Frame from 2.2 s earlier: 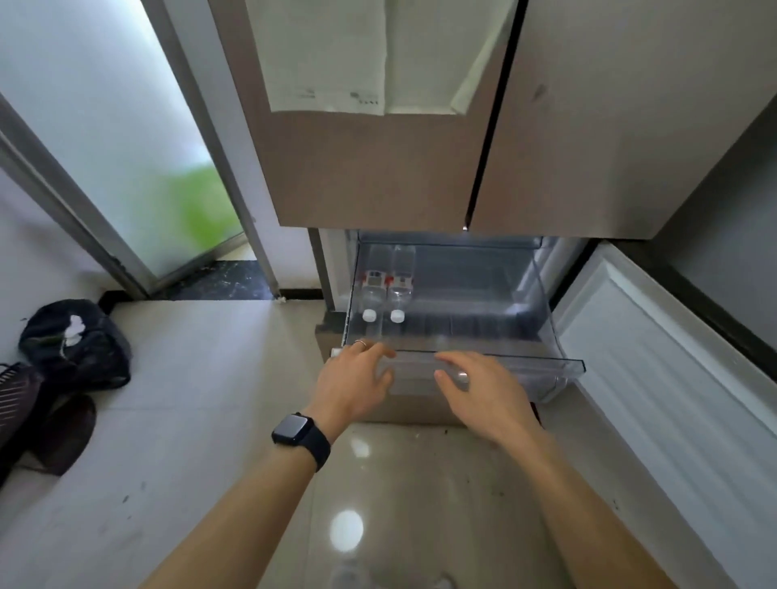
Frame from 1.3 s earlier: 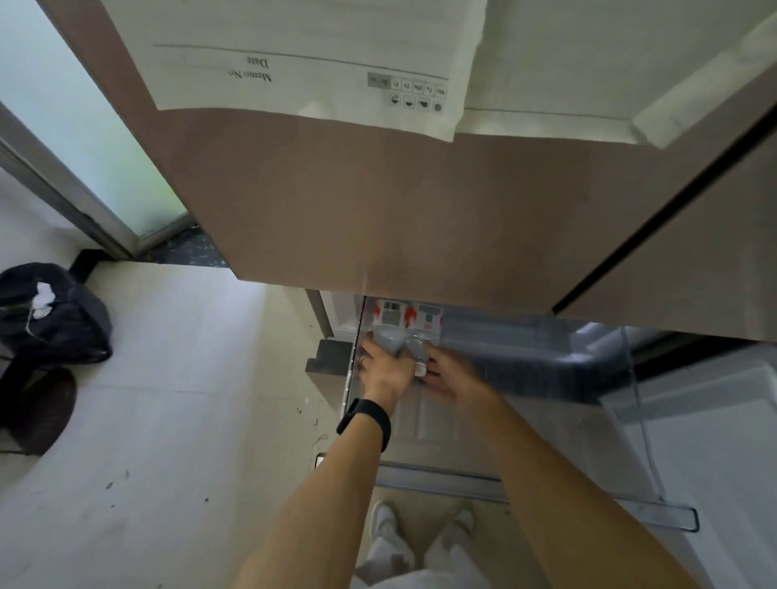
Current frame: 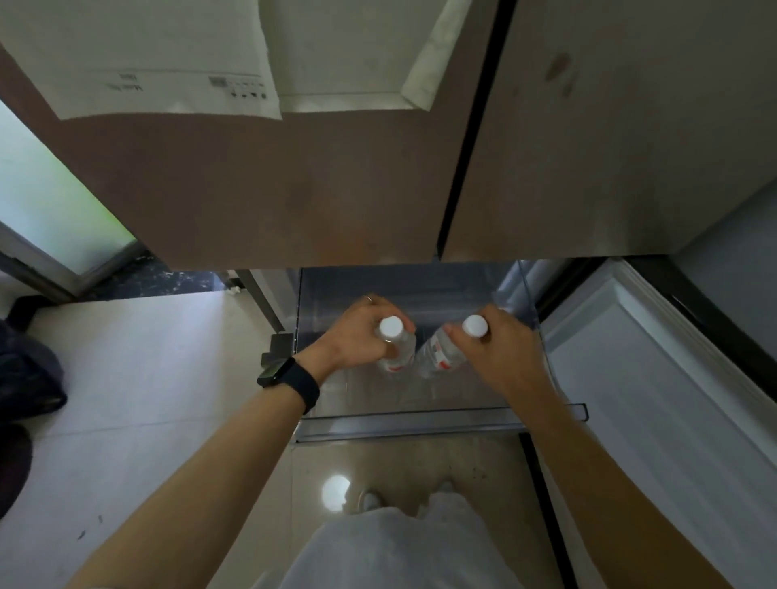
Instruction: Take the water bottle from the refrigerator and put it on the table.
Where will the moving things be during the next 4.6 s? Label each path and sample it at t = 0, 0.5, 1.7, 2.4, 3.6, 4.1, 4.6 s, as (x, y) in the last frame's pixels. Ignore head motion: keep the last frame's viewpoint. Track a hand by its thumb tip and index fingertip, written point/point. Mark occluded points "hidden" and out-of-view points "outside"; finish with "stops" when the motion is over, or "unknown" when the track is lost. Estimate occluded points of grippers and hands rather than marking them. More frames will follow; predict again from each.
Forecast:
clear water bottle with white cap and red label: (395, 346) (403, 340) outside hidden hidden hidden hidden
clear water bottle with white cap and red label: (447, 347) (448, 359) outside hidden hidden hidden hidden
left hand: (396, 355)/(412, 330) (412, 361)/(410, 322) outside unknown
right hand: (449, 327)/(475, 331) (431, 379)/(448, 333) outside/(337, 512) unknown

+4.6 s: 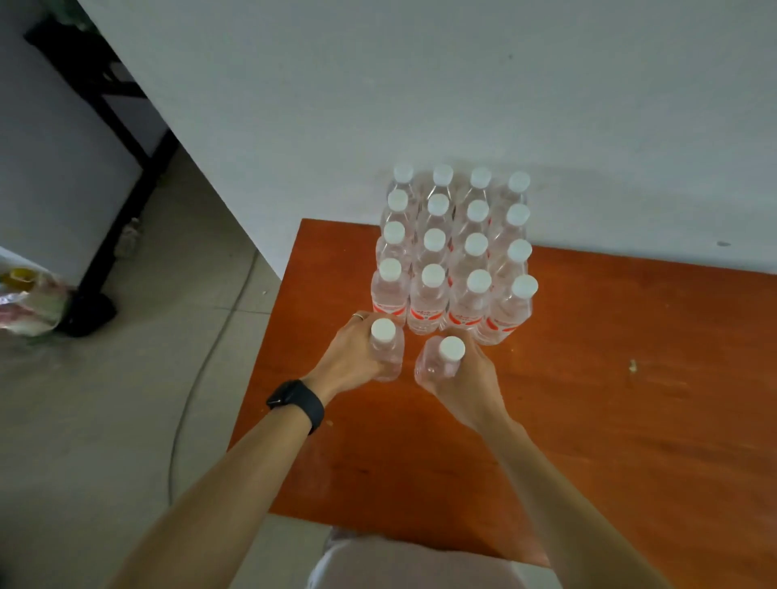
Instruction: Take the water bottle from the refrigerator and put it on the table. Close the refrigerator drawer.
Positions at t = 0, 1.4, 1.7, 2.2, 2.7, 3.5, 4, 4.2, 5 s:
clear water bottle with white cap and red label: (386, 349) (383, 329) (384, 328) (374, 331) (374, 331) hidden hidden hidden hidden
clear water bottle with white cap and red label: (439, 361) (426, 332) (426, 335) (415, 336) (415, 336) hidden hidden hidden hidden
left hand: (404, 370)/(401, 330) (400, 355)/(386, 323) (400, 352)/(389, 323) (378, 351)/(369, 351) (523, 417)/(529, 394) unknown
right hand: (417, 375)/(435, 341) (401, 358)/(427, 329) (403, 362)/(425, 334) (414, 358)/(443, 327) (580, 493)/(592, 464) unknown

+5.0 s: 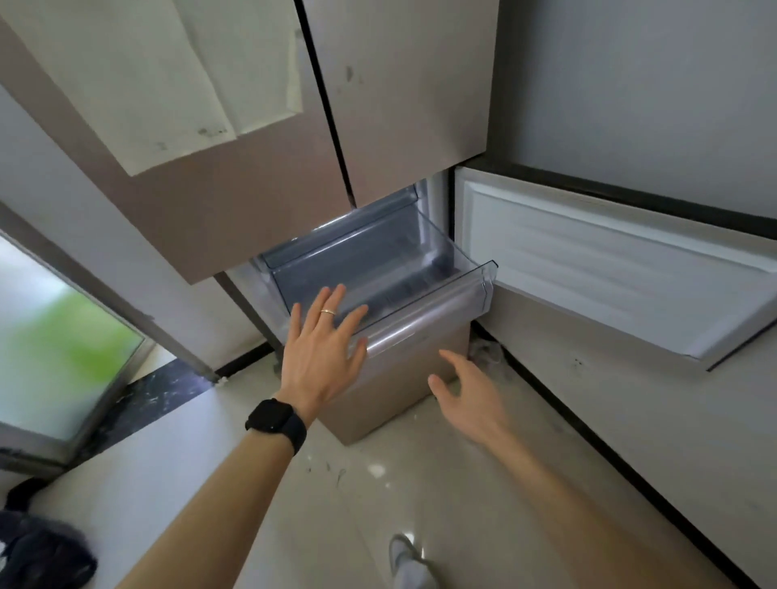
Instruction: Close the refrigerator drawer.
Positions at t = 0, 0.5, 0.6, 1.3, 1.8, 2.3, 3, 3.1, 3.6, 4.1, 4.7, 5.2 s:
clear plastic refrigerator drawer: (379, 289) (381, 303) (383, 304) (377, 287) (380, 273) (374, 256) (372, 251) (384, 253) stops
brown refrigerator compartment door with white lining: (619, 267) (619, 267) (619, 267) (619, 267) (619, 267) (619, 267) (619, 267) (619, 267) (619, 267) (619, 267) (603, 266) (592, 304)
left hand: (366, 338)/(363, 304) (328, 211)/(337, 176) (330, 211)/(337, 177) (333, 214)/(340, 181) (330, 212)/(339, 181) (329, 211)/(337, 181) (332, 214)/(339, 183) (332, 216)/(337, 184) (405, 229)/(419, 195) (460, 151)/(474, 113) (449, 125)/(455, 78) (428, 156)/(434, 112)
right hand: (430, 375)/(440, 348) (410, 308)/(437, 302) (410, 309)/(433, 303) (378, 315)/(414, 281) (356, 299)/(389, 267) (341, 272)/(369, 243) (341, 272)/(358, 233) (348, 274)/(358, 245) (454, 258)/(458, 252) (594, 200)/(608, 190) (608, 189)/(623, 185) (571, 223)/(603, 212)

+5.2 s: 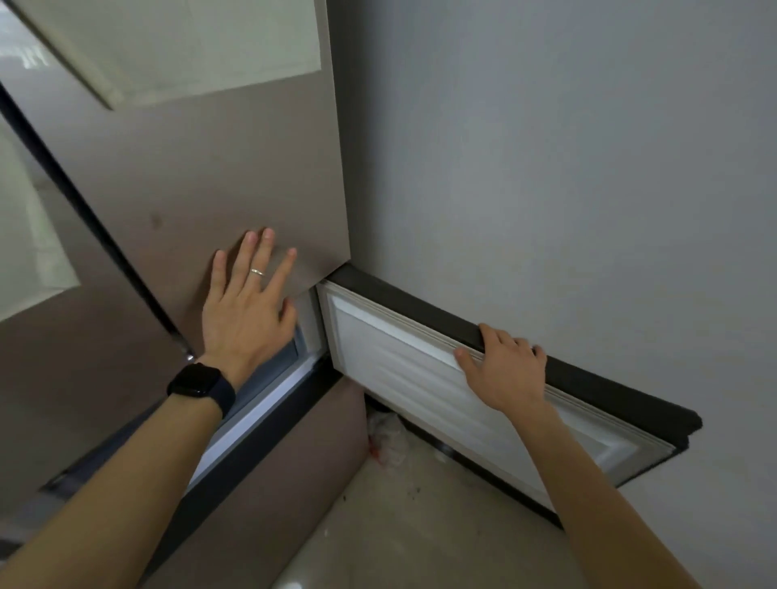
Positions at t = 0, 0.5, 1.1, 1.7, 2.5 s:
brown refrigerator compartment door with white lining: (486, 398) (395, 554) (235, 508) (231, 441) (227, 423)
left hand: (288, 299)/(285, 247) (161, 427)/(157, 367) outside outside outside
right hand: (460, 347)/(482, 325) (363, 476)/(390, 397) (214, 511)/(273, 437) (135, 491)/(228, 423) (102, 460)/(200, 411)

